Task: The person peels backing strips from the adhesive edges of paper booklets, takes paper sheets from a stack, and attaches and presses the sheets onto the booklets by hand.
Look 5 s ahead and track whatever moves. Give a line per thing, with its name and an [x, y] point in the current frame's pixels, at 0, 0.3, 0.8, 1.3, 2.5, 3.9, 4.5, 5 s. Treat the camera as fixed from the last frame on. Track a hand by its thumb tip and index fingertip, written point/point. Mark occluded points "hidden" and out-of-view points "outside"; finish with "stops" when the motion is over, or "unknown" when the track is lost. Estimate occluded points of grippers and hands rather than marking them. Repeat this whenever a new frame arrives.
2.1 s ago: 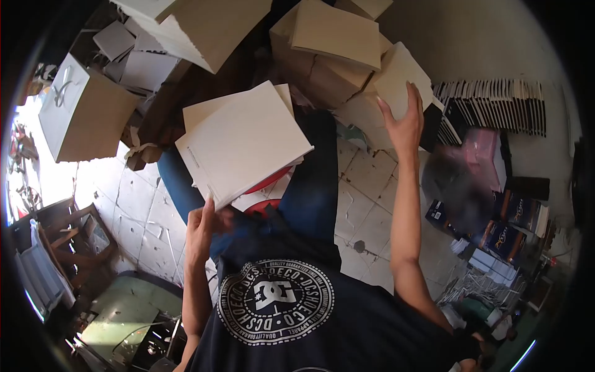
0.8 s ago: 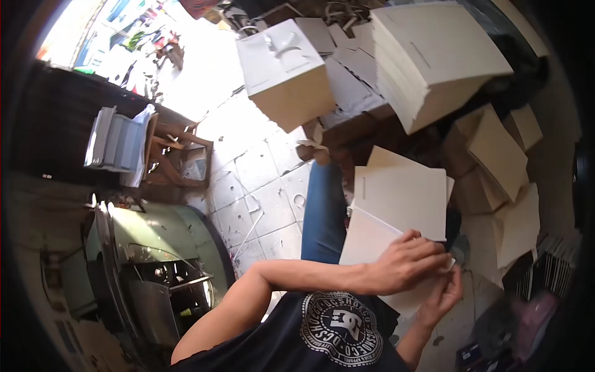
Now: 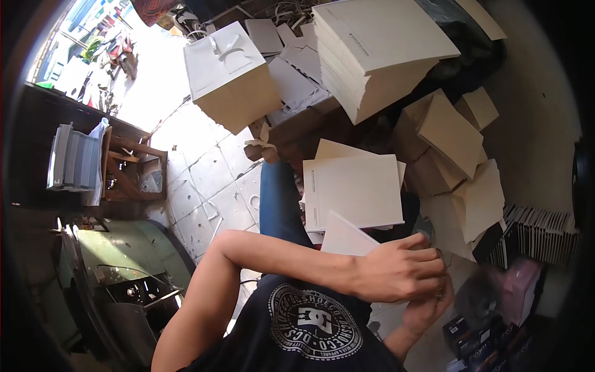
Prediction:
cream paper sheet: [346, 238] [455, 247] [378, 182] [363, 193] stops
left hand: [420, 294]/[437, 278] [302, 12]/[295, 2] [324, 185]/[342, 185] [322, 192]/[321, 198] [320, 180]/[313, 187] [320, 180]/[313, 185] [301, 205]/[293, 201] [311, 208]/[305, 231]
right hand: [437, 284]/[430, 269] [487, 305]/[474, 306] [428, 210]/[427, 207] [403, 210]/[409, 215] [399, 216]/[404, 222] [393, 242]/[402, 236] [392, 236]/[401, 234] [388, 241]/[402, 226]

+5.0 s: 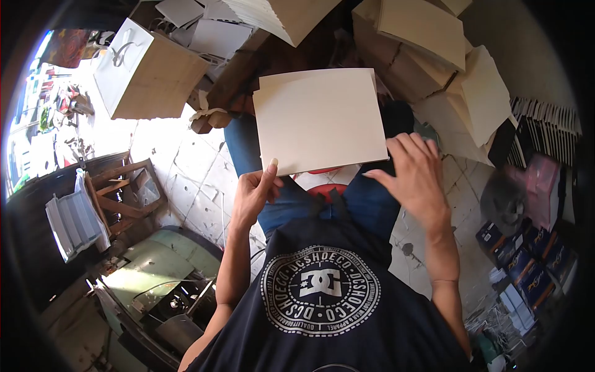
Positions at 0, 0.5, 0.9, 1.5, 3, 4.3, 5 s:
cream paper sheet: [322, 121] [321, 120] [334, 123] [418, 14] stops
white paper booklet: hidden [320, 124] [332, 128] [417, 19] stops
cream paper sheet: hidden hidden hidden [491, 94] [353, 192] [533, 139] [337, 103]
left hand: [272, 162]/[278, 188] [274, 164]/[277, 190] [287, 221]/[299, 220] [252, 204]/[250, 197] [283, 188]/[298, 185] [91, 8]/[77, 14] [263, 172]/[253, 163]
right hand: [377, 172]/[390, 148] [354, 195]/[368, 152] [357, 152]/[338, 122] [407, 52]/[410, 16] [438, 172]/[452, 145] [539, 262]/[530, 250] [383, 126]/[380, 125]

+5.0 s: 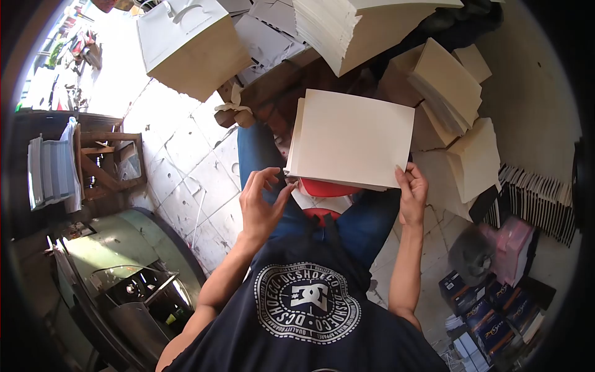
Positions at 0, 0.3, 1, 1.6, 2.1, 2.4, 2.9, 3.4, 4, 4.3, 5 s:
cream paper sheet: [355, 138] [349, 142] [348, 143] [347, 143] [347, 141] [346, 141] [346, 142] [347, 140] [346, 142] [347, 139] [374, 133]
white paper booklet: [297, 144] hidden hidden hidden hidden hidden hidden hidden hidden [347, 144] [377, 142]
left hand: [286, 182]/[281, 171] [293, 181]/[289, 172] [292, 176]/[289, 172] [292, 176]/[291, 173] [291, 176]/[289, 173] [293, 176]/[288, 173] [300, 172]/[290, 187] [295, 166]/[300, 181] [295, 166]/[301, 182] [295, 168]/[301, 181] [326, 199]/[333, 186]
right hand: [398, 169]/[395, 167] [394, 168]/[391, 166] [391, 170]/[389, 170] [390, 169]/[388, 170] [390, 167]/[388, 168] [389, 166]/[388, 167] [389, 166]/[388, 167] [391, 167]/[398, 175] [391, 170]/[404, 165] [301, 205]/[311, 169] [396, 185]/[401, 172]

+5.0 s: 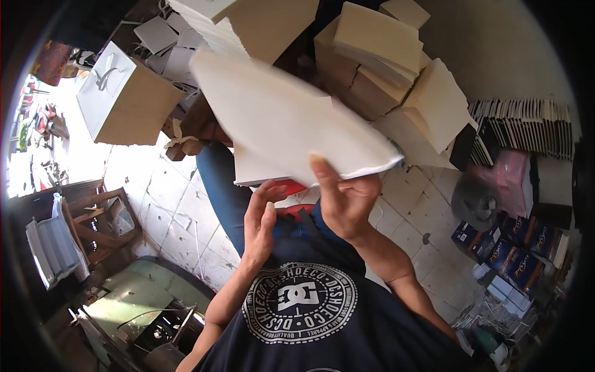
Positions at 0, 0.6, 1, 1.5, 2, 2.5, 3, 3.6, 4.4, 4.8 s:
cream paper sheet: [288, 121] [376, 42] stops
white paper booklet: [293, 128] [375, 45] stops
cream paper sheet: [440, 102] [441, 97] [436, 125] [296, 207] [285, 227] [295, 233] [491, 140] [414, 120] [274, 125] [286, 141]
left hand: [264, 200]/[276, 184] [244, 198]/[255, 215] [344, 218]/[324, 157] [217, 179]/[191, 162] [328, 210]/[326, 187] [338, 218]/[335, 198] unknown
right hand: [308, 167]/[310, 151] [437, 115]/[451, 106] [428, 158]/[426, 154] [352, 180]/[350, 169] [332, 202]/[328, 194] [336, 199]/[333, 203] [502, 235]/[489, 212] [473, 176]/[471, 153] [337, 133]/[352, 149] [335, 150]/[347, 149]

